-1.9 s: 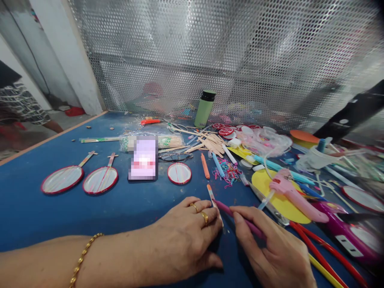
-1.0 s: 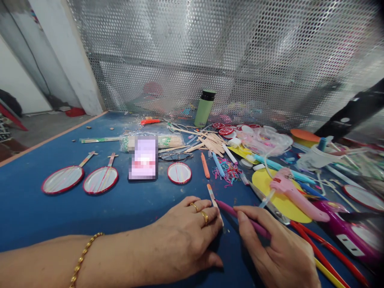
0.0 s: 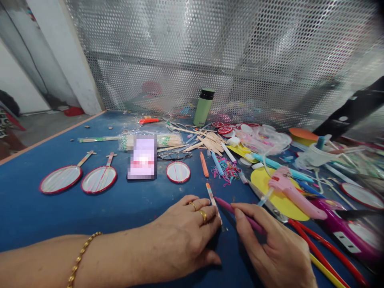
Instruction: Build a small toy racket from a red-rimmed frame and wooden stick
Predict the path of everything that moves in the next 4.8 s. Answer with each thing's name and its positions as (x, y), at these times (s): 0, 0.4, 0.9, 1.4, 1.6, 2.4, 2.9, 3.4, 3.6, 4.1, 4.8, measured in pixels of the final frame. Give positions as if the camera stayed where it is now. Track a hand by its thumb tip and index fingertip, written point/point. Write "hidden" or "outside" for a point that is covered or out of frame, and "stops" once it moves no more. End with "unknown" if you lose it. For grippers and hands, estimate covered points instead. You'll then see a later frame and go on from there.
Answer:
purple marker: (240, 214) (241, 216) (241, 217) (239, 217) (252, 213) (221, 173) (213, 166) stops
white marker with pink end: (228, 153) (228, 153) (228, 153) (228, 153) (228, 153) (228, 153) (228, 153) (241, 148) (270, 176) (259, 213) (256, 213)
right hand: (241, 212)/(234, 212) (240, 213)/(234, 213) (236, 213)/(230, 212) (234, 215)/(228, 214) (250, 215)/(241, 203) (222, 176)/(215, 161) (227, 154)/(231, 150) (235, 140)/(230, 139) (269, 180)/(255, 162) (252, 204)/(243, 200) (246, 206)/(240, 202)

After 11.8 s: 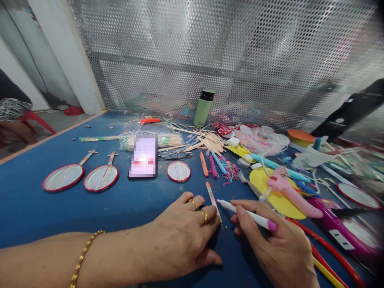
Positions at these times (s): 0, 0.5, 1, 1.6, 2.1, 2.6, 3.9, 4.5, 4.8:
white marker with pink end: (247, 214) (243, 213) (242, 216) (245, 215) (242, 216) (244, 216) (247, 211) (261, 192) (235, 167)
right hand: (239, 206)/(231, 204) (234, 207)/(227, 204) (232, 209)/(224, 206) (235, 207)/(229, 205) (235, 210)/(226, 209) (236, 210)/(227, 208) (238, 206)/(231, 201) (251, 193)/(241, 181) (234, 178)/(229, 175)

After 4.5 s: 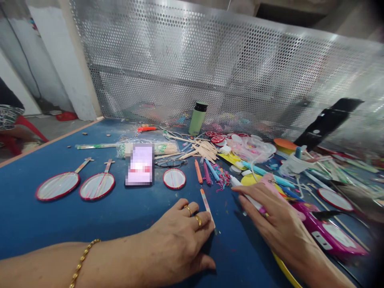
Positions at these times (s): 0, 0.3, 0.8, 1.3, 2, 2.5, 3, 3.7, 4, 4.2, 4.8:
purple marker: (207, 174) (207, 174) (207, 174) (221, 180) (234, 203) (230, 206) (229, 206) (228, 205) (229, 207) stops
white marker with pink end: (249, 197) (227, 174) hidden hidden (224, 181) stops
right hand: (240, 198)/(232, 187) (226, 184)/(222, 182) (210, 174)/(209, 177) (215, 180)/(214, 182) (228, 195)/(227, 199) (224, 198)/(223, 201) (223, 199)/(222, 203) (222, 199)/(220, 202) (223, 199)/(221, 202) (223, 201)/(221, 204) (225, 201)/(223, 206)

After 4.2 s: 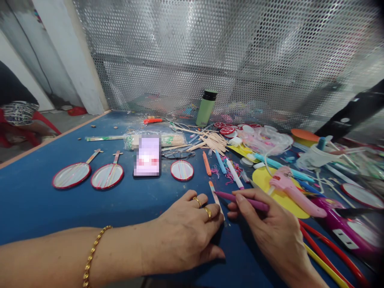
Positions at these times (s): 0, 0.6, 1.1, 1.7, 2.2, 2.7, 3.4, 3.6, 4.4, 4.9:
purple marker: (242, 201) (244, 203) (242, 202) (246, 204) (245, 203) (244, 204) (243, 194) (238, 197) (243, 173) hidden
right hand: (235, 194)/(233, 198) (237, 194)/(234, 199) (235, 195)/(232, 197) (239, 196)/(236, 200) (238, 196)/(235, 200) (237, 197)/(232, 201) (237, 188)/(233, 191) (232, 190)/(228, 192) (241, 177)/(235, 171) (221, 160)/(221, 164)

